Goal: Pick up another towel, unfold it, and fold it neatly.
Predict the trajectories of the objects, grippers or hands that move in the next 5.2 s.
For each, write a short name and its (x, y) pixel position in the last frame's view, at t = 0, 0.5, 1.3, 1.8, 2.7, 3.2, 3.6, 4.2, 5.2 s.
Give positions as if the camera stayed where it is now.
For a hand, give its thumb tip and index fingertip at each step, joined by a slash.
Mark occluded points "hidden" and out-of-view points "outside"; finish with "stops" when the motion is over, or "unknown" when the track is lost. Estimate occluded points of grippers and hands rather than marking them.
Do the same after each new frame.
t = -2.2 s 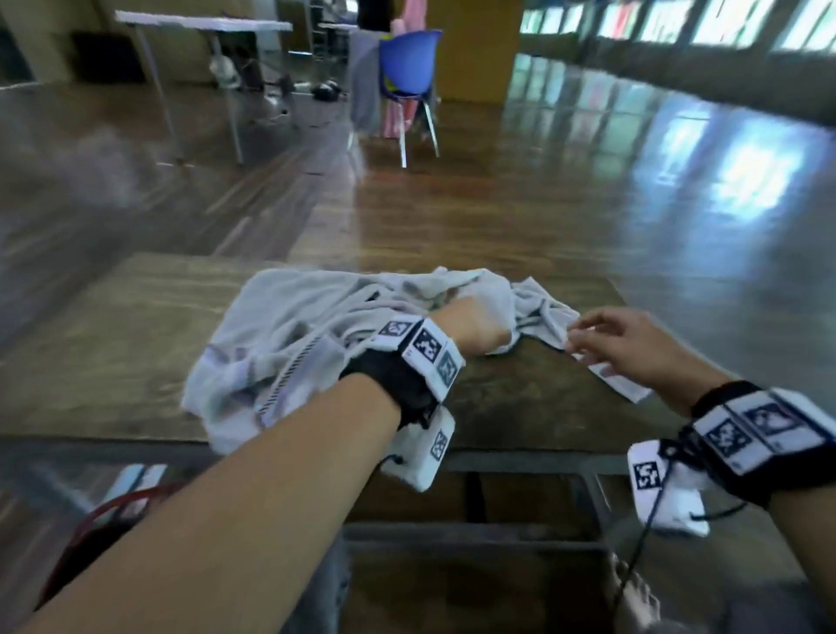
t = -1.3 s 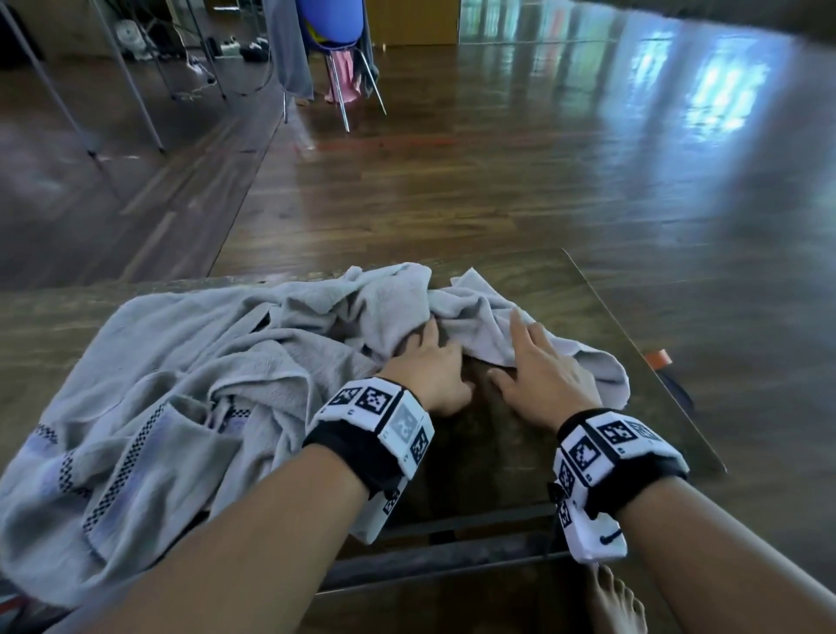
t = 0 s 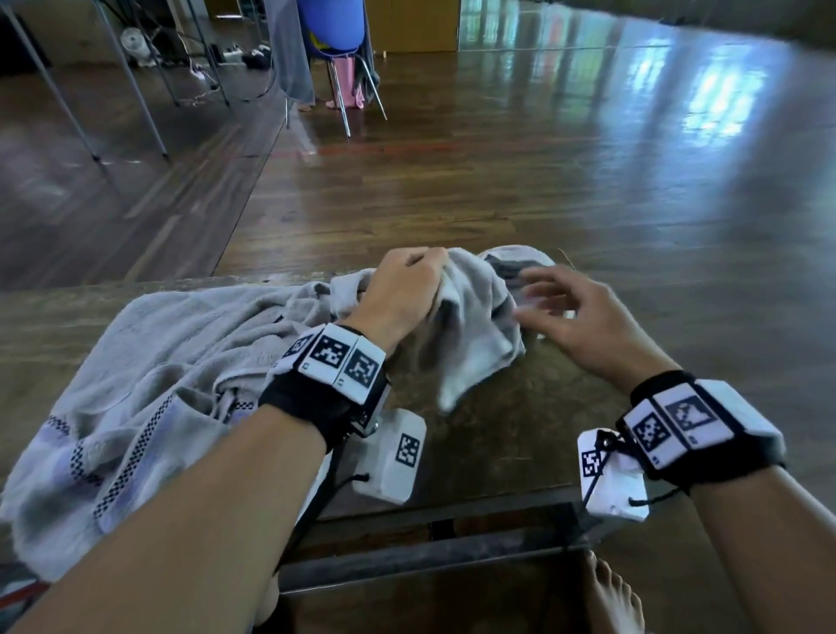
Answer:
small grey towel with checkered stripe: (477, 314) (504, 310) (498, 297) (474, 299) (482, 294) (512, 409) (493, 396) (468, 418) (495, 214)
left hand: (441, 255)/(429, 283) (503, 292)/(499, 290) (432, 284)/(455, 273) (387, 228)/(399, 241) (399, 253)/(419, 261) (460, 346)/(425, 381) (391, 327)/(387, 347) (447, 386)/(458, 396) (399, 194)/(420, 191)
right hand: (507, 313)/(517, 278) (501, 293)/(500, 329) (549, 286)/(542, 281) (568, 306)/(561, 291) (581, 259)/(578, 267) (581, 415)/(590, 423) (533, 355)/(528, 364) (499, 368)/(476, 371) (610, 191)/(576, 172)

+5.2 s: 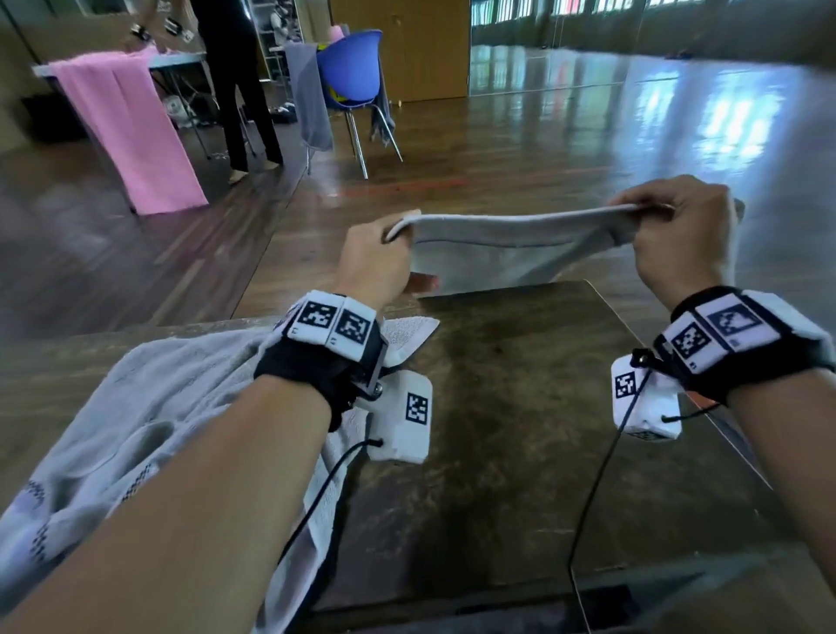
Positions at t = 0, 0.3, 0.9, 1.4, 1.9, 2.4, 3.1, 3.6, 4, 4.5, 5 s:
small grey towel with checkered stripe: (516, 246) (521, 238) (525, 312) (529, 382) (535, 475) (523, 463) (538, 470) (546, 477) (543, 479) (549, 472) (554, 448)
left hand: (410, 229)/(433, 224) (419, 212)/(440, 196) (437, 334)/(407, 353) (407, 393)/(355, 424) (414, 453)/(371, 475) (437, 445)/(408, 458) (431, 447)/(413, 450) (429, 409)/(424, 422) (423, 427)/(420, 440) (421, 391)/(417, 411) (422, 356)/(421, 359)
right hand: (645, 215)/(605, 197) (671, 191)/(645, 167) (689, 314)/(657, 310) (735, 399)/(723, 389) (704, 450)/(699, 464) (635, 456)/(643, 472) (643, 442)/(660, 465) (650, 409)/(651, 407) (647, 415)/(634, 409) (666, 375)/(659, 364) (694, 361)/(691, 348)

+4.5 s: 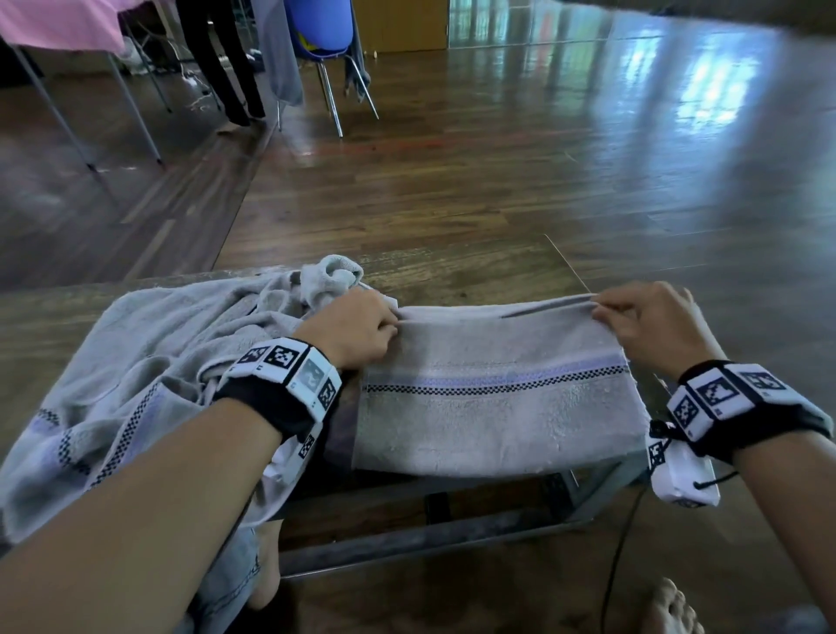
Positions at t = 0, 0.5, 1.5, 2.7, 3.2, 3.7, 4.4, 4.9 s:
small grey towel with checkered stripe: (496, 390) (499, 367) (504, 369) (502, 353) (505, 397) (498, 390) (491, 330) (486, 349)
left hand: (390, 326)/(388, 344) (390, 294)/(389, 296) (389, 293)/(378, 309) (381, 391)/(370, 395) (391, 345)/(381, 354) (390, 348)/(381, 354) (366, 351)/(370, 337) (379, 362)/(349, 370)
right hand: (594, 309)/(591, 301) (614, 294)/(611, 284) (620, 292)/(634, 310) (657, 403)/(656, 403) (614, 356)/(621, 364) (586, 344)/(592, 350) (621, 366)/(625, 347) (596, 369)/(617, 387)

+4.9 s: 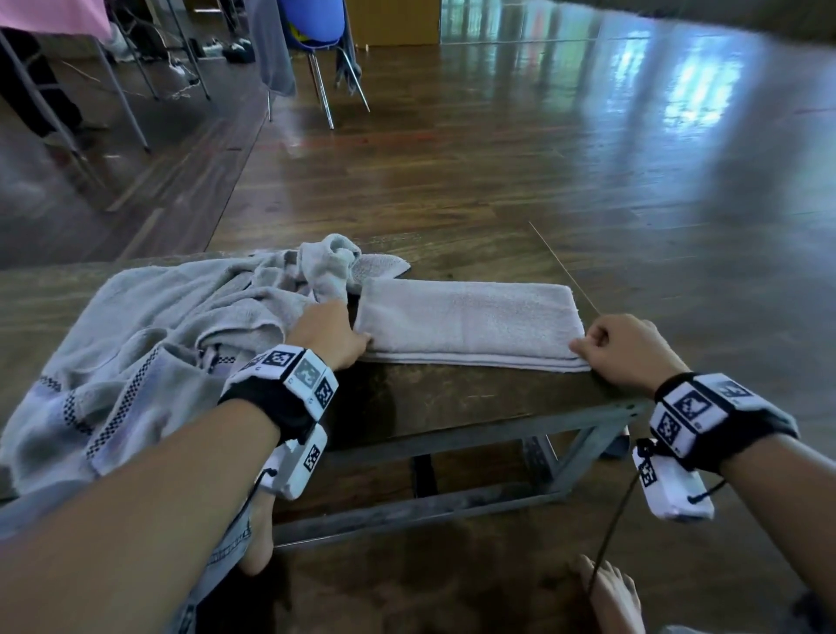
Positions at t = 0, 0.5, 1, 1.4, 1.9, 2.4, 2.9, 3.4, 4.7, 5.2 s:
small grey towel with checkered stripe: (470, 323) (470, 324) (466, 375) (468, 376) (468, 376) (468, 376) (471, 364) (488, 373) (463, 377) (468, 362)
left hand: (370, 335)/(341, 341) (372, 325)/(362, 320) (441, 351)/(430, 356) (453, 372)/(447, 330) (407, 365)/(393, 323) (406, 364)/(391, 322) (413, 361)/(386, 332) (438, 382)/(439, 363) (417, 349)/(394, 371) (421, 322)/(411, 339)
right hand: (571, 341)/(590, 357) (568, 340)/(588, 338) (488, 353)/(490, 360) (461, 389)/(453, 341) (505, 377)/(532, 324) (517, 363)/(558, 320) (496, 383)/(489, 352) (523, 381)/(521, 337) (499, 366)/(503, 378) (501, 321)/(509, 344)

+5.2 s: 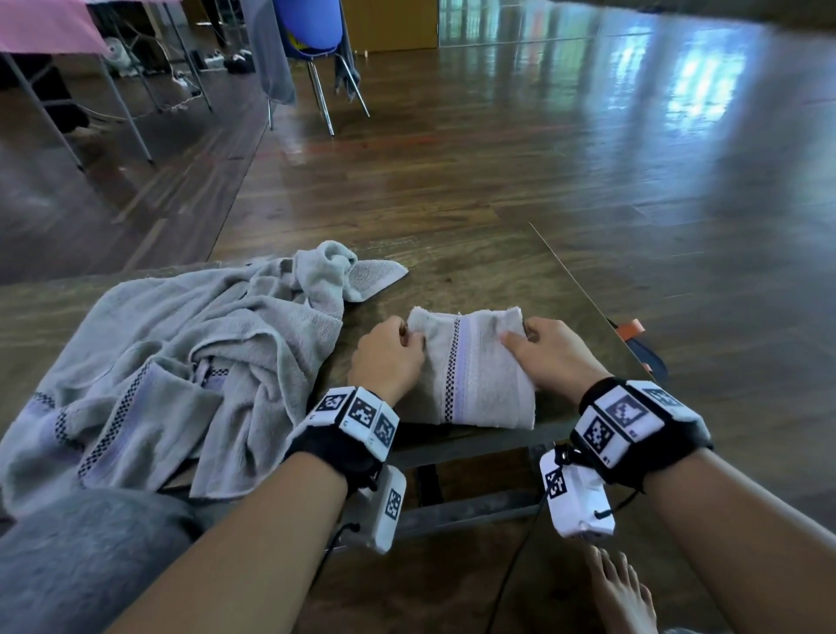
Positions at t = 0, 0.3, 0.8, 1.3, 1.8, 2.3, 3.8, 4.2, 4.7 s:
small grey towel with checkered stripe: (468, 369) (470, 364) (468, 365) (442, 391) (424, 378) (420, 382) (442, 391) stops
left hand: (419, 329)/(409, 346) (415, 322)/(407, 337) (414, 327)/(391, 329) (438, 374)/(420, 355) (486, 437)/(468, 368) (493, 396)/(502, 394) (425, 377)/(407, 334) (404, 375)/(384, 338) (383, 363)/(383, 360)
right hand: (501, 326)/(510, 348) (501, 320)/(515, 354) (504, 327)/(519, 302) (482, 378)/(502, 406) (494, 394)/(478, 378) (505, 389)/(490, 403) (472, 384)/(484, 340) stops

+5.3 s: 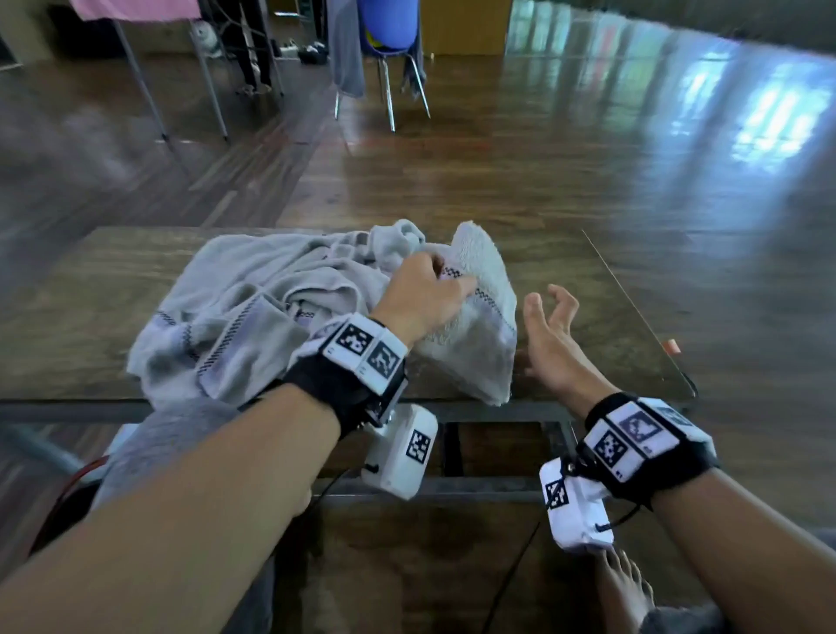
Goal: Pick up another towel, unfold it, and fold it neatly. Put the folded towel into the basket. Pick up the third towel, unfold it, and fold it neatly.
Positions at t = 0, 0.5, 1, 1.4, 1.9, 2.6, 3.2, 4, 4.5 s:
small grey towel with checkered stripe: (470, 314) (72, 217) outside (130, 554) (159, 563) (128, 564) hidden hidden hidden
larger crumpled grey striped towel: (268, 303) (268, 303) (268, 303) (268, 303) (268, 303) (268, 303) (268, 303) (263, 269) (361, 278)
left hand: (471, 284)/(453, 285) (35, 209)/(45, 222) outside (135, 583)/(139, 580) (149, 610)/(148, 607) (113, 590)/(124, 593) (72, 274)/(95, 299) (336, 247)/(327, 251) (403, 190)/(391, 196)
right hand: (528, 289)/(538, 279) (191, 180)/(209, 106) outside/(6, 447) (145, 513)/(146, 495) (188, 542)/(203, 536) (131, 535)/(142, 547) (97, 140)/(89, 167) (404, 291)/(410, 283) (378, 272)/(400, 244)

